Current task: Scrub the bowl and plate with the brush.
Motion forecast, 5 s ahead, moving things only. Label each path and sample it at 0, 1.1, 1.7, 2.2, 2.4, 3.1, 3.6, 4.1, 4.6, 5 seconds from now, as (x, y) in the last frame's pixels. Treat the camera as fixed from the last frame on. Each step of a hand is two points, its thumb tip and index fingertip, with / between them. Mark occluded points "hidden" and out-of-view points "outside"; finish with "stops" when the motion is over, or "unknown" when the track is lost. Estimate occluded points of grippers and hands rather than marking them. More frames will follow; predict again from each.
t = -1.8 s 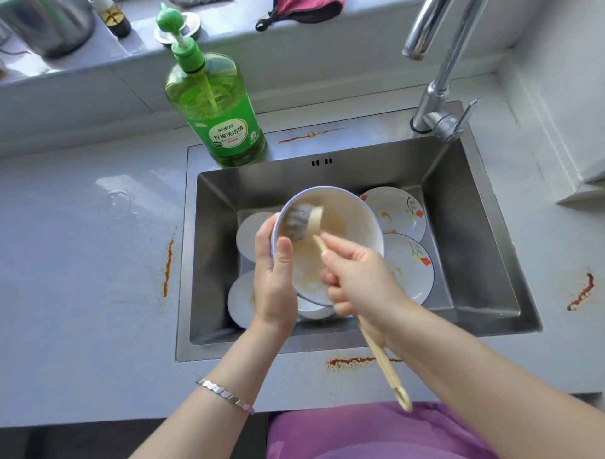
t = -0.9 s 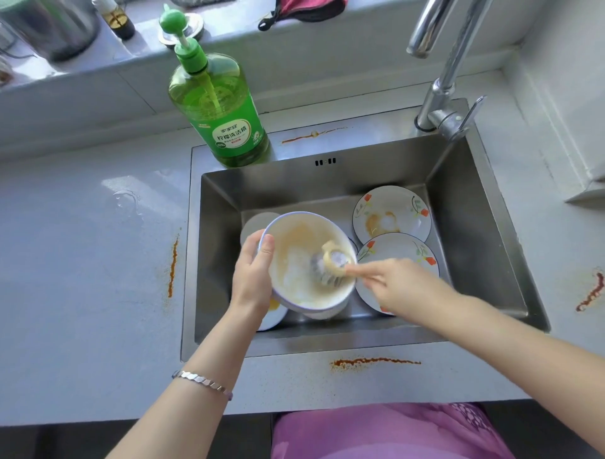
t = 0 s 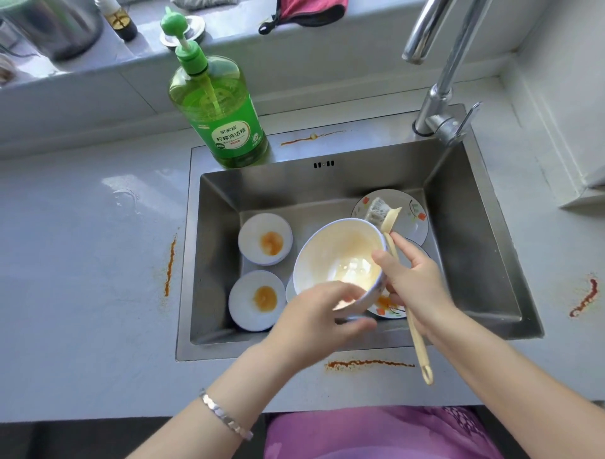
dish brush with cream handle: (389, 222) (349, 247) (311, 219) (334, 209) (354, 216) (345, 237) (359, 236) (323, 244) (329, 229) (326, 222)
white bowl with blue rim: (339, 266) (309, 270) (280, 188) (284, 197) (284, 198) (287, 207) (301, 275) (284, 271) (292, 275) (289, 261)
left hand: (371, 315)/(361, 303) (317, 289)/(313, 268) (283, 187)/(281, 184) (279, 189)/(274, 184) (271, 193)/(265, 187) (270, 206)/(268, 200) (285, 280)/(284, 260) (291, 273)/(289, 257) (301, 272)/(298, 259) (296, 258)/(297, 244)
right hand: (370, 250)/(381, 224) (378, 267)/(352, 248) (340, 257)/(318, 227) (353, 249)/(342, 211) (363, 247)/(355, 218) (353, 272)/(345, 242) (381, 259)/(362, 239) (353, 272)/(329, 255) (351, 256)/(329, 238) (353, 249)/(330, 231)

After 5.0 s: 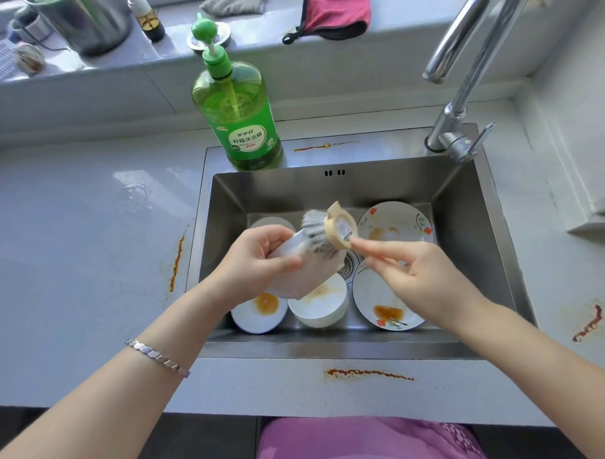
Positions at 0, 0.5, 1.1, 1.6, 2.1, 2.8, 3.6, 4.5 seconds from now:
dish brush with cream handle: (338, 228) (348, 249) (342, 252) (340, 253) (393, 239) (373, 246) (316, 247) (368, 221)
white bowl with blue rim: (302, 263) (291, 232) (292, 244) (297, 252) (328, 224) (322, 219) stops
white bowl with blue rim and flowers: (272, 223) (272, 223) (272, 223) (272, 223) (272, 223) (272, 223) (260, 232) (311, 245)
left hand: (307, 261)/(308, 248) (267, 225)/(273, 218) (273, 226)/(276, 223) (282, 236)/(283, 232) (331, 228)/(320, 229) (330, 247)/(326, 249) (253, 254)/(245, 245) (287, 269)/(286, 237)
right hand: (363, 257)/(342, 237) (362, 278)/(346, 255) (357, 279)/(340, 258) (356, 276)/(340, 259) (403, 258)/(395, 242) (380, 266)/(374, 250) (325, 267)/(314, 250) (355, 254)/(362, 231)

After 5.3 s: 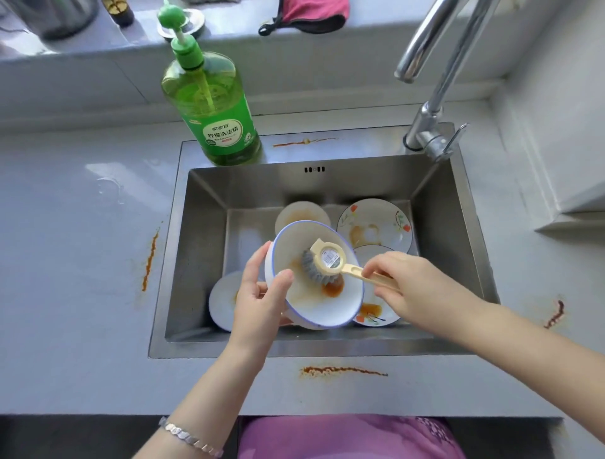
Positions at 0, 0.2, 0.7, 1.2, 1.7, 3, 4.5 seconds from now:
dish brush with cream handle: (330, 259) (323, 266) (304, 304) (306, 256) (285, 285) (317, 311) (323, 249)
white bowl with blue rim and flowers: (315, 274) (302, 269) (297, 279) (301, 271) (289, 272) (288, 304) (286, 252)
left hand: (288, 272)/(277, 241) (274, 265)/(265, 238) (274, 276)/(267, 246) (267, 272)/(264, 236) (264, 272)/(262, 232) (266, 278)/(279, 255) (259, 250)/(253, 210)
right hand: (372, 283)/(356, 272) (361, 288)/(339, 272) (346, 319)/(313, 317) (351, 274)/(315, 260) (329, 303)/(300, 293) (360, 314)/(336, 319) (365, 274)/(339, 261)

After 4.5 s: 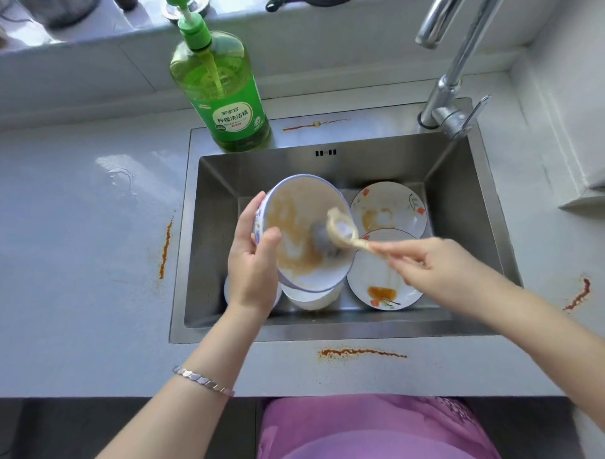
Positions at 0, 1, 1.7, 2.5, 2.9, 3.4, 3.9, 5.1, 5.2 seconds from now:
dish brush with cream handle: (341, 230) (312, 299) (339, 270) (333, 235) (313, 237) (319, 219) (320, 217) (386, 211) (395, 217)
white bowl with blue rim and flowers: (305, 233) (312, 275) (317, 281) (331, 257) (333, 255) (328, 283) (331, 282) (337, 253) (347, 255)
left hand: (277, 232)/(269, 192) (290, 246)/(304, 225) (296, 254)/(315, 232) (312, 269)/(301, 233) (298, 248)/(294, 229) (297, 259)/(308, 237) (292, 264)/(308, 240) (294, 243)/(288, 224) (339, 262)/(324, 226)
right hand: (385, 253)/(359, 241) (361, 306)/(337, 305) (388, 271)/(348, 257) (351, 271)/(336, 249) (340, 276)/(323, 255) (361, 260)/(333, 232) (363, 252)/(335, 227) (362, 255)/(379, 226) (367, 255)/(389, 227)

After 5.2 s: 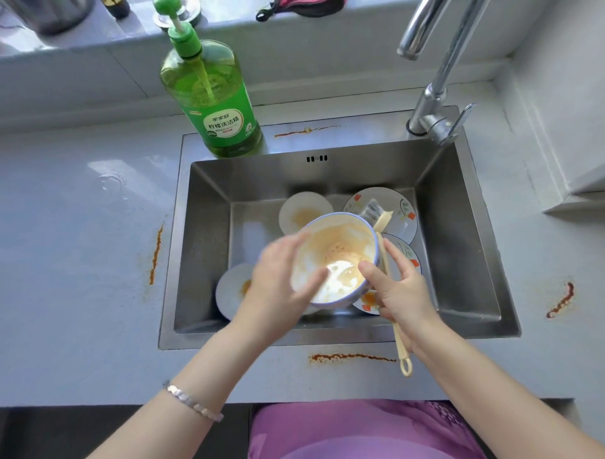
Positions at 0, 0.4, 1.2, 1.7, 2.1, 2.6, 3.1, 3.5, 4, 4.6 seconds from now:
dish brush with cream handle: (381, 221) (370, 210) (342, 227) (297, 240) (288, 245) (329, 212) (321, 222) (334, 220) (321, 208) (303, 221)
white bowl with blue rim and flowers: (335, 259) (336, 262) (301, 268) (272, 246) (259, 225) (295, 252) (272, 251) (275, 249) (265, 245) (260, 216)
left hand: (326, 267)/(312, 231) (330, 281)/(331, 268) (303, 286)/(300, 263) (267, 237)/(265, 229) (252, 212)/(253, 210) (288, 247)/(288, 242) (263, 253)/(269, 239) (265, 247)/(271, 232) (251, 238)/(257, 224) (253, 211)/(253, 210)
right hand: (354, 260)/(377, 232) (369, 248)/(378, 218) (369, 250)/(352, 237) (328, 269)/(307, 243) (322, 284)/(301, 260) (357, 238)/(338, 217) (361, 257)/(343, 233) (357, 243)/(340, 227) (347, 236)/(334, 215) (321, 261)/(310, 235)

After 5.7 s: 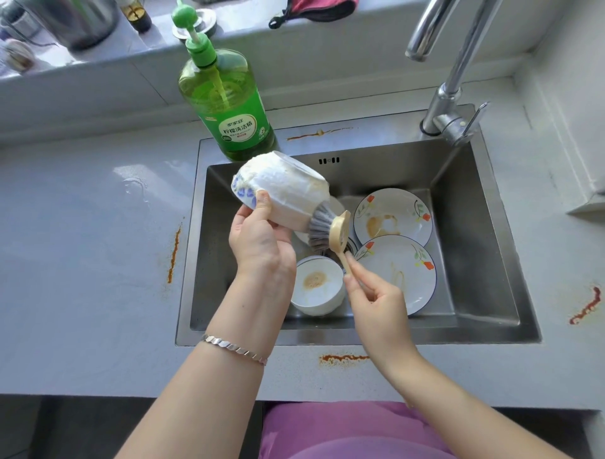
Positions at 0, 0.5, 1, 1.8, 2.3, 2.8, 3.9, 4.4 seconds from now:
dish brush with cream handle: (337, 233) (361, 234) (339, 209) (338, 249) (353, 245) (386, 225) (328, 262) (321, 237)
white bowl with blue rim and flowers: (281, 191) (297, 240) (298, 252) (289, 246) (296, 240) (311, 210) (307, 217) (307, 217)
white bowl with blue rim: (252, 301) (252, 301) (252, 301) (252, 301) (252, 301) (252, 301) (243, 264) (210, 230)
left hand: (270, 191)/(266, 187) (268, 220)/(275, 213) (285, 240)/(283, 233) (275, 227)/(276, 220) (289, 236)/(292, 228) (315, 222)/(314, 222) (260, 266)/(265, 267) (240, 237)/(243, 234)
right hand: (345, 275)/(343, 248) (378, 268)/(369, 250) (358, 240)/(346, 220) (356, 279)/(343, 257) (370, 264)/(358, 252) (402, 246)/(392, 235) (341, 283)/(333, 271) (328, 264)/(325, 245)

